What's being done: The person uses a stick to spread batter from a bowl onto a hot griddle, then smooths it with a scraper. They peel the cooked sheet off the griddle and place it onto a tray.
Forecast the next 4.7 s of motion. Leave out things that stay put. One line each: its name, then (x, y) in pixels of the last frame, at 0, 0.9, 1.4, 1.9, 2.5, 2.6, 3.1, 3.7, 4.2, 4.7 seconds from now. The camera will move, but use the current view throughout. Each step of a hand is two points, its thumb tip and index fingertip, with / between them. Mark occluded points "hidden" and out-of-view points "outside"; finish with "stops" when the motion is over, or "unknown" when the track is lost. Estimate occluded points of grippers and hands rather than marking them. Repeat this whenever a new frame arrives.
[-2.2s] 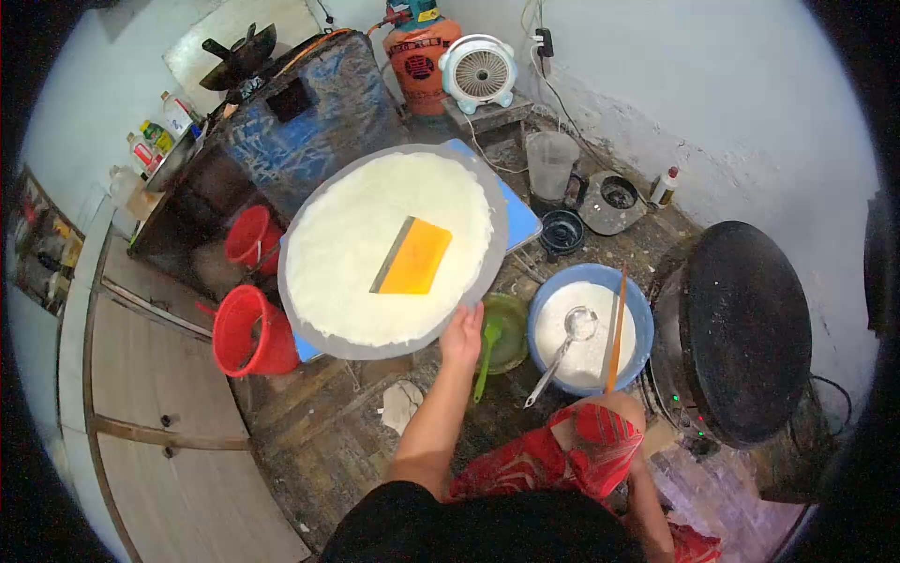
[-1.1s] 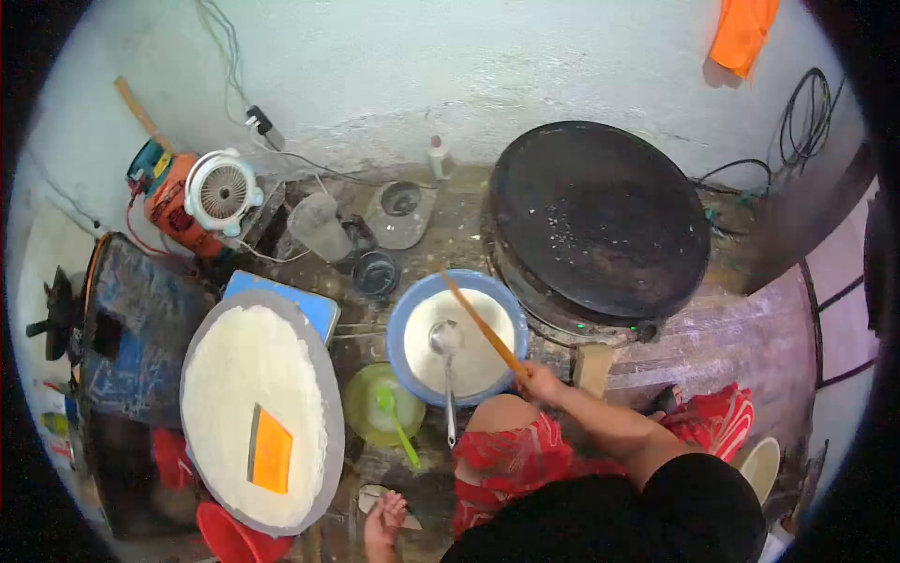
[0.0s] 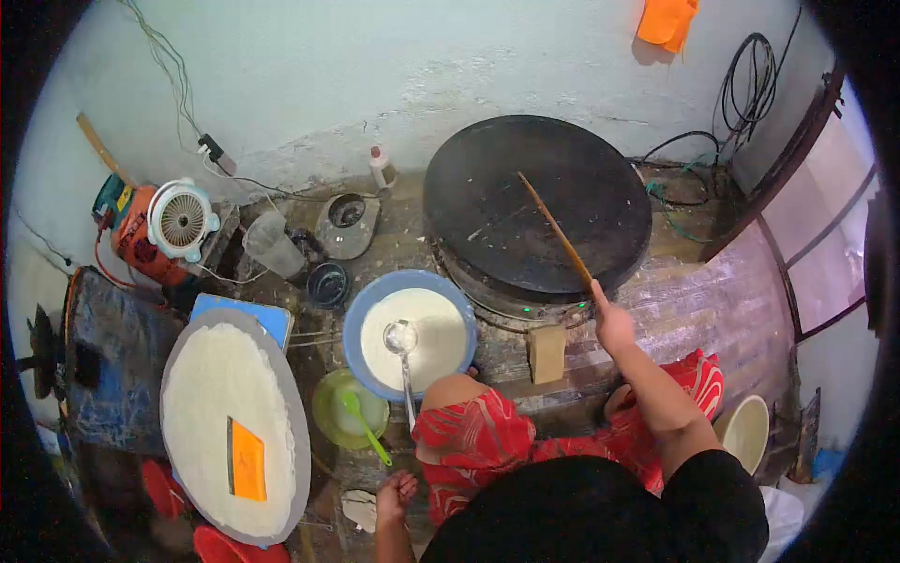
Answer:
long wooden spreading stick: (560, 235) (517, 217) (405, 348) (366, 389) (386, 386) (386, 385) (426, 344) (506, 306) (515, 318) (510, 314)
metal ladle: (405, 369) (405, 369) (405, 369) (405, 369) (405, 369) (405, 369) (405, 369) (408, 361) (414, 368) (421, 355)
left hand: (399, 477)/(405, 473) (411, 475)/(417, 469) (389, 444)/(373, 437) (378, 455)/(382, 458) (383, 450)/(387, 452) (385, 452)/(391, 454) (402, 418)/(406, 417) (414, 400)/(414, 402) (410, 399)/(408, 401) (415, 385)/(411, 387)
right hand: (604, 317)/(594, 284) (564, 279)/(554, 251) (482, 354)/(464, 335) (395, 375)/(394, 374) (413, 377)/(395, 379) (414, 369)/(402, 370) (502, 347)/(489, 339) (597, 348)/(586, 334) (607, 354)/(595, 337) (607, 352)/(596, 336)

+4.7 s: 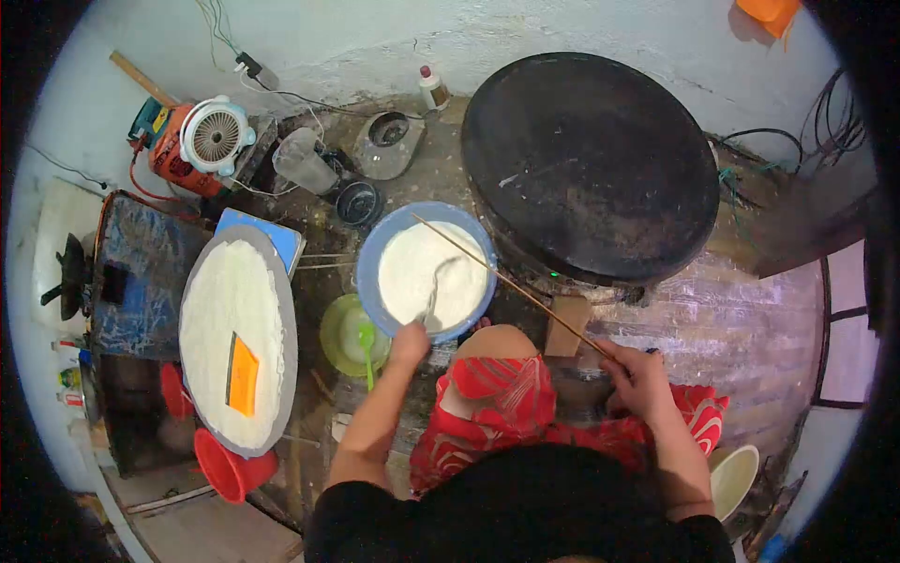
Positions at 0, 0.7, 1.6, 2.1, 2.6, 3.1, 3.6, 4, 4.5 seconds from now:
long wooden spreading stick: (517, 287) (527, 284) (515, 277) (523, 263) (534, 270) (547, 289) (555, 286) (551, 294) (533, 302)
metal ladle: (433, 296) (406, 288) (442, 314) (391, 311) (427, 318) (387, 332) (410, 301) (410, 289) (419, 290)
left hand: (416, 328)/(414, 329) (401, 338)/(401, 334) (433, 338)/(441, 342) (372, 362)/(392, 358) (419, 343)/(428, 338) (376, 378)/(387, 369) (404, 344)/(415, 334) (406, 340)/(403, 325) (407, 339)/(402, 320)
right hand: (613, 365)/(608, 343) (617, 365)/(612, 342) (607, 361)/(604, 336) (604, 362)/(610, 338) (605, 366)/(609, 356) (618, 374)/(619, 363) (622, 377)/(625, 364) (612, 380)/(613, 367) (599, 374)/(600, 361)

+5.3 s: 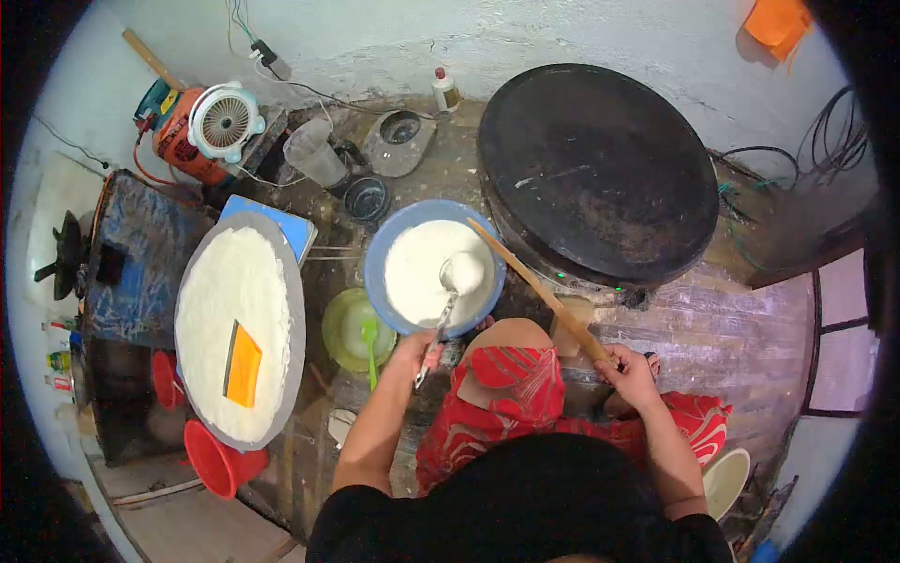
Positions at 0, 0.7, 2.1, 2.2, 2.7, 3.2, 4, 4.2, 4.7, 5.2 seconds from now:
long wooden spreading stick: (541, 291) (549, 282) (566, 171) (565, 169) (580, 163) (563, 146) (562, 133) (570, 128) (574, 124) (599, 103)
metal ladle: (446, 312) (426, 288) (504, 150) (501, 151) (505, 125) (500, 83) (440, 279) stops
left hand: (436, 334)/(443, 337) (412, 331)/(424, 323) (521, 195)/(507, 179) (520, 198)/(503, 181) (513, 151)/(511, 141) (491, 115)/(513, 95) (436, 306)/(449, 293) stops
right hand: (601, 366)/(603, 354) (606, 366)/(606, 358) (618, 236)/(616, 211) (614, 233)/(611, 208) (639, 241)/(634, 210) (607, 204)/(600, 176) (609, 182)/(604, 162) (599, 181)/(596, 159) (616, 172)/(609, 149) (618, 155)/(619, 136)

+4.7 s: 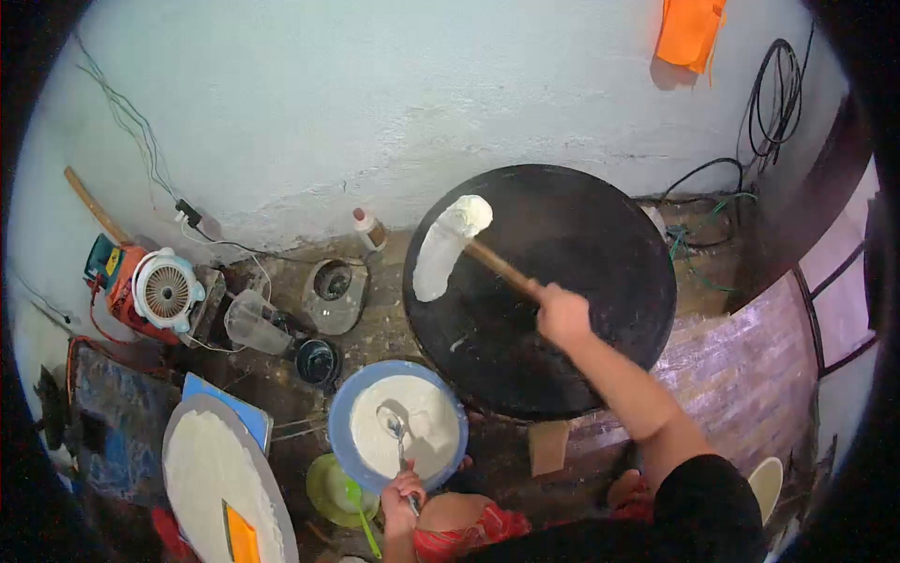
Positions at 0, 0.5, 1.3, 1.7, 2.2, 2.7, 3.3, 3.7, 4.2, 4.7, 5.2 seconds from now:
long wooden spreading stick: (496, 263) (520, 227) (515, 251) (536, 231) (585, 219) (617, 228) (623, 227) (617, 229) (591, 246) (605, 247) (540, 267)
metal ladle: (399, 450) (401, 447) (398, 449) (399, 447) (401, 448) (393, 452) (353, 447) (379, 445) (373, 450) stops
left hand: (404, 474)/(412, 462) (404, 472)/(412, 461) (404, 473)/(410, 460) (406, 473)/(412, 461) (402, 470)/(410, 460) (387, 480)/(390, 480) (355, 484)/(352, 490) (383, 479)/(386, 473) (378, 480)/(392, 467) stops
right hand: (553, 302)/(541, 278) (553, 280)/(549, 257) (555, 307)/(553, 281) (562, 288)/(569, 259) (599, 290)/(606, 261) (632, 288)/(637, 269) (654, 261)/(644, 249) (635, 263)/(626, 256) (625, 288)/(619, 277) (630, 295)/(626, 281) (582, 299)/(576, 288)

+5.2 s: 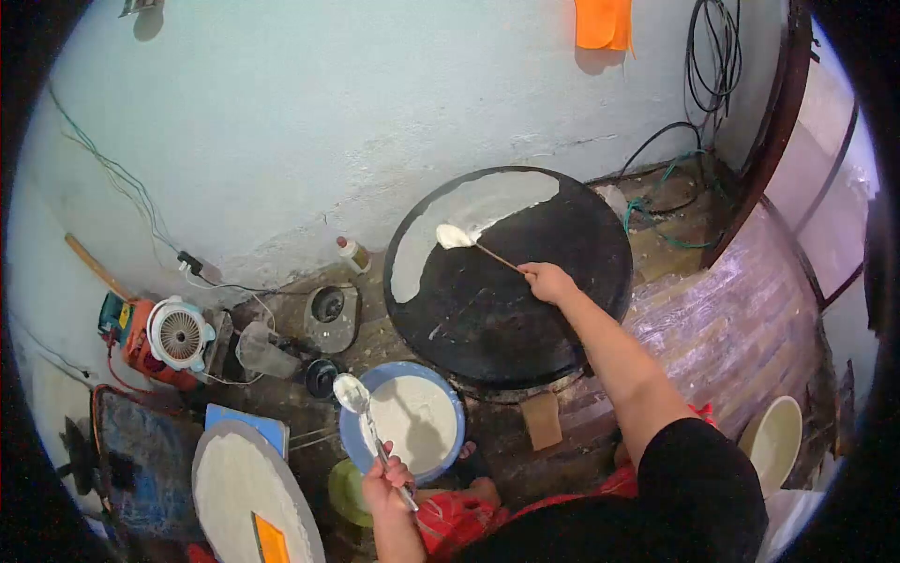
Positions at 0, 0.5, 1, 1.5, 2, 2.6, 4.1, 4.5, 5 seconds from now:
long wooden spreading stick: (492, 255) (477, 287) (467, 295) (467, 330) (411, 330) (407, 347) (481, 387) (524, 355) (572, 346)
metal ladle: (371, 429) (372, 429) (369, 434) (367, 441) (361, 444) (359, 445) (366, 450) (371, 448) (376, 445)
right hand: (534, 275)/(529, 267) (530, 302)/(521, 293) (519, 318)/(511, 310) (531, 358)/(522, 349) (463, 397)/(457, 365) (433, 410)/(431, 373) (520, 442)/(515, 409) (559, 429)/(553, 397) (605, 404)/(599, 381)

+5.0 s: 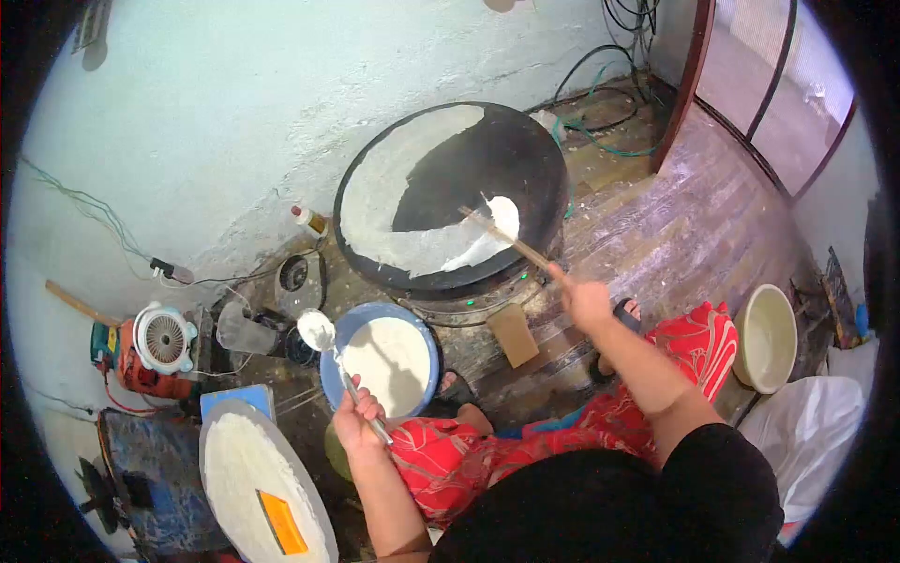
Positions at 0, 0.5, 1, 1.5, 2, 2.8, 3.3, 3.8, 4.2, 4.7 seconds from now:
long wooden spreading stick: (512, 241) (543, 197) (546, 160) (533, 137) (510, 140) (496, 105) (507, 134) (489, 145) (472, 155) (449, 178)
metal ladle: (340, 369) (347, 355) (357, 339) (370, 321) (373, 316) (370, 304) (364, 316) (360, 331) (357, 337) (353, 337)
left hand: (346, 389)/(357, 378) (352, 379)/(364, 367) (361, 365)/(374, 353) (371, 346)/(384, 334) (373, 341)/(387, 328) (382, 337)/(389, 324) (369, 349)/(379, 336) (366, 359)/(376, 347) (364, 365)/(375, 353) (362, 366)/(372, 354)
right hand: (561, 293)/(549, 271) (595, 241)/(584, 224) (600, 199)/(585, 182) (580, 166)/(564, 151) (575, 149)/(560, 138) (536, 124)/(525, 117) (540, 145)/(534, 145) (546, 164)/(543, 162) (498, 170)/(494, 166) (492, 184)/(485, 182)

